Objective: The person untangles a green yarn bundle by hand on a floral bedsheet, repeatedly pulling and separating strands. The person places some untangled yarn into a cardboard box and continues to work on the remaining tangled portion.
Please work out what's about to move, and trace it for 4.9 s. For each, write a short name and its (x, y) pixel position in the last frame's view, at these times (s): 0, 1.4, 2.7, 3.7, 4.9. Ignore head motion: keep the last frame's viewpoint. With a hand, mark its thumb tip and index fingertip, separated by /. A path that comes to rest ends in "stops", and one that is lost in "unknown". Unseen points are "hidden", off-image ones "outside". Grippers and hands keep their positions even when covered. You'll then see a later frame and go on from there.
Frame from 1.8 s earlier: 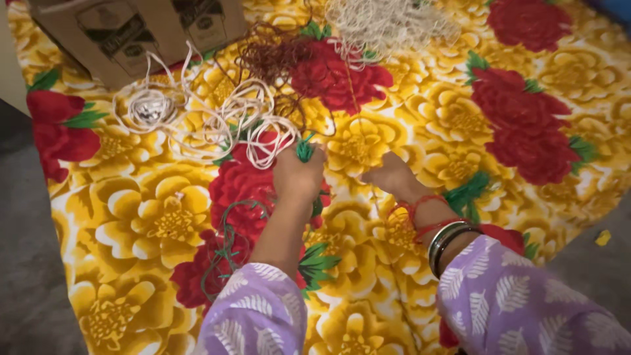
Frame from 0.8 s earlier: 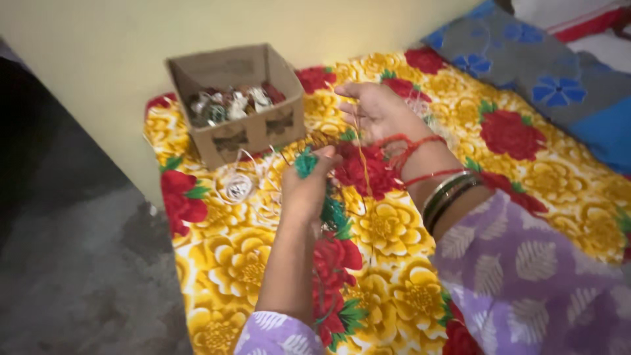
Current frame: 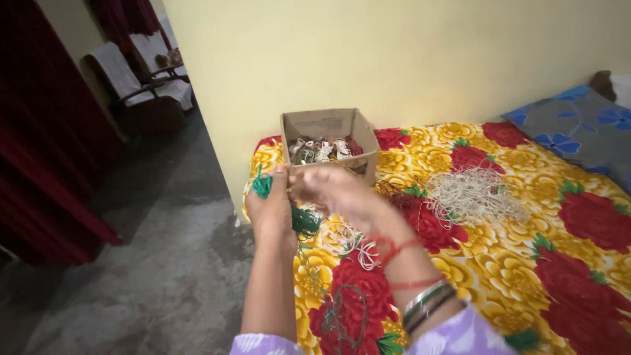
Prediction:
green yarn bundle: (282, 202) (210, 198) (200, 223) (217, 156) (199, 161)
left hand: (281, 166)/(287, 169) (200, 165)/(197, 162) (247, 215)/(247, 193) (213, 123)/(226, 128) (160, 132)/(193, 131)
right hand: (305, 176)/(299, 183) (319, 201)/(311, 200) (224, 184)/(233, 177) (257, 159)/(251, 147) (235, 161)/(240, 181)

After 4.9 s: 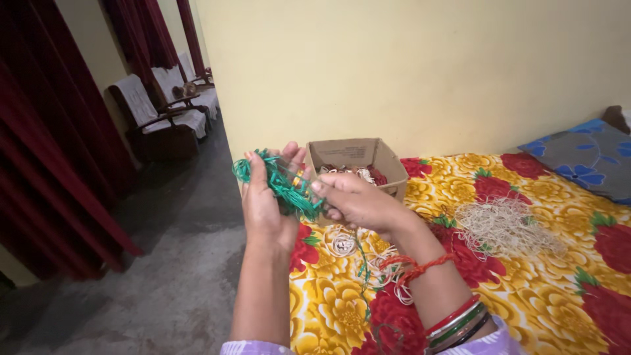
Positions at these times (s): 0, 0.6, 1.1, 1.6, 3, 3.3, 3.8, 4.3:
green yarn bundle: (279, 183) (223, 196) (229, 193) (225, 205) (306, 194) (298, 173) (297, 179) (294, 188)
left hand: (247, 155)/(274, 155) (200, 158)/(205, 177) (223, 154)/(215, 166) (215, 162)/(222, 186) (298, 147)/(326, 151) (261, 129)/(303, 135) (271, 148)/(303, 161) (267, 155)/(298, 164)
right hand: (315, 185)/(317, 204) (299, 239)/(313, 250) (284, 212)/(284, 228) (291, 223)/(286, 235) (325, 160)/(330, 159) (306, 162)/(295, 170) (305, 215)/(284, 185) (305, 224)/(286, 210)

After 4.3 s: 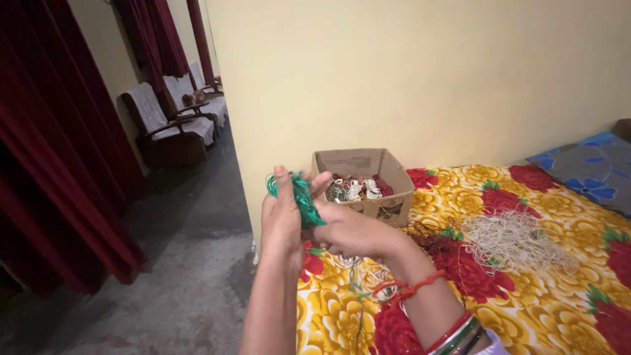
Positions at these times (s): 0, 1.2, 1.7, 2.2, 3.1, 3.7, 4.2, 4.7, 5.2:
green yarn bundle: (303, 200) (317, 203) (307, 212) (307, 206) (272, 198) (305, 221) (332, 230) (316, 199) (213, 185)
left hand: (277, 168)/(307, 176) (315, 171)/(298, 143) (302, 169)/(307, 162) (301, 169)/(314, 174) (286, 169)/(291, 174) (341, 194)/(326, 208) (355, 228)/(365, 217) (310, 157)/(346, 160) (215, 150)/(197, 169)
right hand: (313, 236)/(295, 222) (326, 236)/(321, 233) (316, 242)/(317, 234) (312, 228)/(309, 212) (346, 187)/(346, 194) (340, 194)/(334, 179) (343, 181)/(341, 175) (332, 177)/(319, 186) (325, 251)/(323, 257)

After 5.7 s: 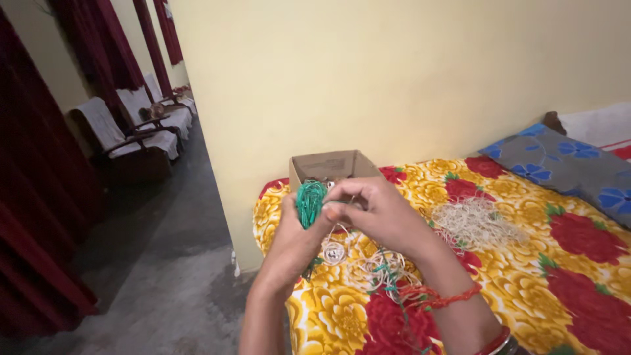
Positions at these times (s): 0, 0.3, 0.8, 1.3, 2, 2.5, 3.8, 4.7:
green yarn bundle: (311, 219) (322, 230) (355, 212) (308, 173) (400, 199) (331, 186) (326, 114) (385, 161)
left hand: (338, 212)/(315, 198) (346, 217)/(350, 237) (328, 169)/(360, 178) (297, 140)/(313, 162) (443, 226)/(427, 211) (356, 164)/(351, 178) (343, 90)/(342, 94) (409, 139)/(404, 147)
right hand: (327, 213)/(329, 214) (354, 218)/(361, 215) (376, 221)/(374, 227) (406, 233)/(401, 249) (411, 185)/(411, 188) (409, 231)/(404, 236) (398, 222)/(390, 235) (463, 87)/(458, 98)

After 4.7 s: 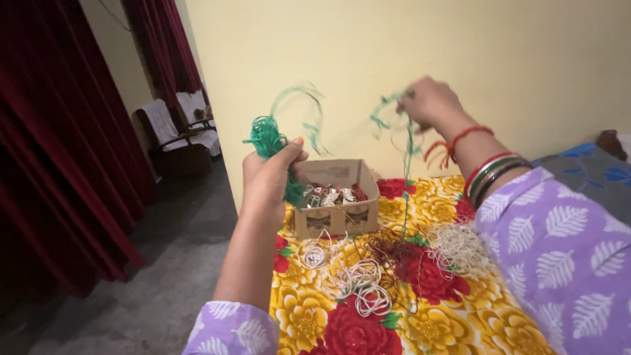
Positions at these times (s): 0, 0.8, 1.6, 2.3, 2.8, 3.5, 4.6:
green yarn bundle: (278, 158) (321, 200) (304, 173) (305, 153) (307, 169) (290, 165) (198, 168)
left hand: (299, 140)/(300, 147) (339, 190)/(333, 191) (290, 131)/(315, 146) (289, 112)/(313, 135) (319, 137)/(308, 151) (266, 131)/(283, 143) (185, 133)/(201, 154)
right hand: (401, 100)/(400, 111) (350, 198)/(348, 203) (309, 127)/(311, 133) (307, 105)/(308, 112) (315, 139)/(310, 148) (315, 165)/(312, 175) (253, 164)/(246, 192)

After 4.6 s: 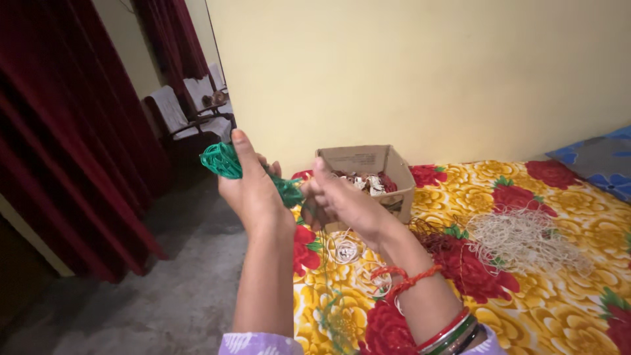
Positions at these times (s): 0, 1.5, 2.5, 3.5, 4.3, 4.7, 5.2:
green yarn bundle: (251, 176) (290, 190) (309, 198) (322, 316) (321, 301) stops
left hand: (236, 134)/(254, 158) (300, 168)/(302, 176) (309, 168)/(305, 174) (320, 312)/(300, 323) (353, 287)/(358, 291) (331, 270)/(333, 278) (360, 249)/(365, 258)
right hand: (317, 168)/(307, 202) (289, 226)/(280, 211) (340, 217)/(342, 222) (358, 291)/(361, 296) (354, 274)/(354, 287) (372, 297)/(376, 307) (364, 243)/(358, 241)

